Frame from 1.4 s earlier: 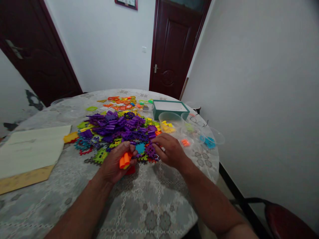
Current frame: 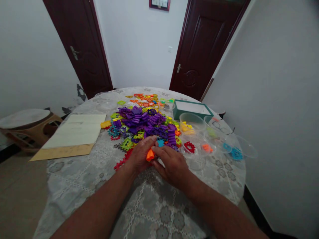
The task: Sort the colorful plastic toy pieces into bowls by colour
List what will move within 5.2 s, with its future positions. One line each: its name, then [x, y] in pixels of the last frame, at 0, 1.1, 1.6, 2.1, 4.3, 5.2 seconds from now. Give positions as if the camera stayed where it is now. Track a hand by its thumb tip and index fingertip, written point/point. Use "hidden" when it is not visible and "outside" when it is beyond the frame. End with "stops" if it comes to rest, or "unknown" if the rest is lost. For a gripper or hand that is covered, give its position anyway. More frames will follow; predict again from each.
orange ridged piece: [150, 155] hidden [214, 149] [214, 149] hidden hidden
orange ridged piece: hidden [161, 148] [166, 154] hidden hidden hidden
yellow ridged piece: hidden [149, 160] [147, 164] [152, 155] [192, 127] [192, 127]
left hand: [156, 137]/[156, 147] [162, 148]/[163, 143] [164, 151]/[168, 142] [150, 150]/[162, 137] [141, 164]/[129, 141] [142, 159]/[140, 136]
right hand: [152, 162]/[150, 151] [191, 137]/[189, 130] [165, 160]/[163, 150] [216, 132]/[218, 126] [162, 157]/[161, 145] [153, 160]/[148, 151]

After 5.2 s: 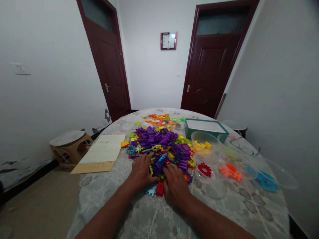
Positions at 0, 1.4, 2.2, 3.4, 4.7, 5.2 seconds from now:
lime green triangular piece: hidden hidden hidden [152, 141] [150, 151] [151, 151]
left hand: [157, 179]/[154, 154] [153, 170]/[156, 158] [152, 171]/[157, 158] [157, 150]/[156, 147] [155, 159]/[154, 156] unknown
right hand: [167, 180]/[162, 170] [172, 179]/[166, 161] [167, 179]/[164, 162] [169, 176]/[166, 159] [167, 176]/[161, 168] [164, 178]/[161, 172]

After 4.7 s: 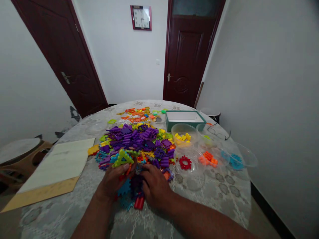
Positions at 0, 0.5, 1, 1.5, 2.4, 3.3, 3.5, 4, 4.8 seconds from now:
dark purple gear ring: hidden hidden hidden hidden hidden [156, 157] [154, 160] [176, 117] hidden
purple triangular piece: hidden hidden hidden hidden hidden [125, 162] [124, 162] [130, 160] [162, 128]
light blue gear piece: [115, 159] [116, 160] [116, 160] hidden hidden [136, 158] [136, 156] [139, 153] [163, 139]
lime green triangular piece: [123, 158] [124, 159] [126, 159] [126, 160] hidden [139, 157] [138, 156] [141, 153] [143, 154]
right hand: [146, 182]/[139, 175] [144, 184]/[140, 178] [144, 184]/[141, 178] [147, 181]/[140, 179] [158, 174]/[149, 166] [165, 170]/[156, 159] [164, 173]/[154, 164] [179, 123]/[176, 122] [137, 161]/[132, 157]

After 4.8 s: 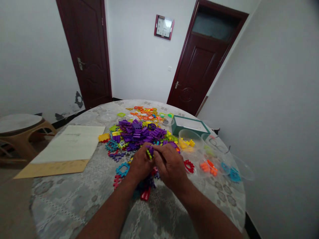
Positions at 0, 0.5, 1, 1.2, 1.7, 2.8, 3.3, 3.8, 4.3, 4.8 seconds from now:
purple triangular piece: [174, 129] [186, 120] hidden hidden hidden hidden hidden hidden hidden hidden
light blue gear piece: [172, 140] [182, 136] [186, 142] [184, 140] hidden [230, 158] [244, 173] hidden hidden hidden
lime green triangular piece: [156, 148] [156, 149] [154, 147] [156, 147] [156, 147] [162, 152] [167, 161] [175, 159] [209, 137] [216, 150]
lime green gear piece: hidden [151, 147] [149, 146] [150, 146] [151, 146] hidden hidden [167, 162] [164, 154] [166, 156]
purple ridged piece: hidden hidden [149, 150] [150, 150] [150, 151] [155, 154] [158, 158] [160, 162] stops
small lime green toothed piece: [149, 154] [148, 154] [146, 152] [147, 153] [147, 153] [153, 157] [156, 161] [156, 161] [153, 155] [154, 156]
left hand: [156, 154]/[155, 151] [155, 155]/[153, 150] [155, 154]/[152, 148] [156, 154]/[152, 148] [156, 153]/[152, 148] [163, 160]/[160, 153] [165, 169]/[166, 159] [165, 170]/[164, 157] [162, 164]/[163, 156] [163, 164]/[163, 154]
right hand: [157, 152]/[152, 148] [190, 120]/[189, 120] [192, 128]/[189, 127] [187, 140]/[186, 140] unknown

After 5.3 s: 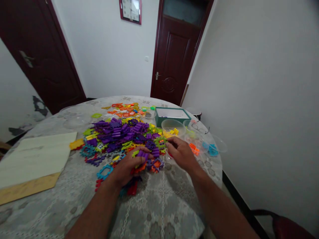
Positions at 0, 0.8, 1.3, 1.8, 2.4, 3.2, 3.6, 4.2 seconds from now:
lime green gear piece: [160, 143] [191, 134] [191, 134] [191, 134] hidden hidden hidden hidden
purple ridged piece: [143, 155] [143, 154] [143, 151] [151, 150] [160, 133] [168, 116] stops
small lime green toothed piece: [135, 153] [134, 152] [137, 153] [134, 153] [128, 151] [132, 152] [133, 152] [137, 154]
orange gear ring: [141, 168] [138, 167] [140, 164] [141, 162] [127, 157] [133, 157] [135, 157] [136, 162]
red gear piece: hidden hidden hidden [135, 168] [123, 161] [128, 162] [129, 162] [131, 165]
left hand: [146, 160]/[148, 153] [143, 149]/[146, 154] [149, 154]/[150, 150] [145, 151]/[148, 147] [126, 143]/[135, 142] [131, 142]/[138, 145] [134, 149]/[139, 144] [137, 146]/[142, 145]
right hand: [168, 143]/[165, 143] [147, 158]/[145, 151] [147, 159]/[143, 153] [156, 150]/[153, 151] [160, 135]/[157, 131] [158, 128]/[157, 130] [157, 118]/[153, 116] [143, 159]/[136, 153]

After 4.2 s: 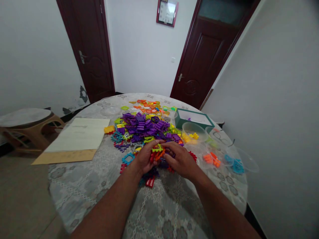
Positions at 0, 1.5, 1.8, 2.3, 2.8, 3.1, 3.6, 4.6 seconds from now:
small lime green toothed piece: [157, 149] [217, 141] [217, 141] hidden hidden hidden hidden hidden
orange gear ring: [159, 155] [163, 153] [160, 154] [200, 143] [219, 147] [212, 155] stops
red gear piece: [153, 157] [152, 154] [152, 155] [155, 154] [161, 154] [160, 155] [164, 159] [193, 159]
left hand: [160, 141]/[164, 141] [161, 143]/[166, 143] [161, 144]/[166, 143] [161, 139]/[163, 146] [166, 152]/[165, 141] [167, 150]/[165, 143] [172, 151]/[172, 153] [141, 181]/[136, 152]
right hand: [165, 155]/[160, 147] [194, 143]/[191, 136] [166, 162]/[161, 157] [207, 141]/[204, 140] [226, 147]/[223, 145] [221, 150]/[219, 143] [173, 164]/[167, 160] [170, 180]/[165, 169]

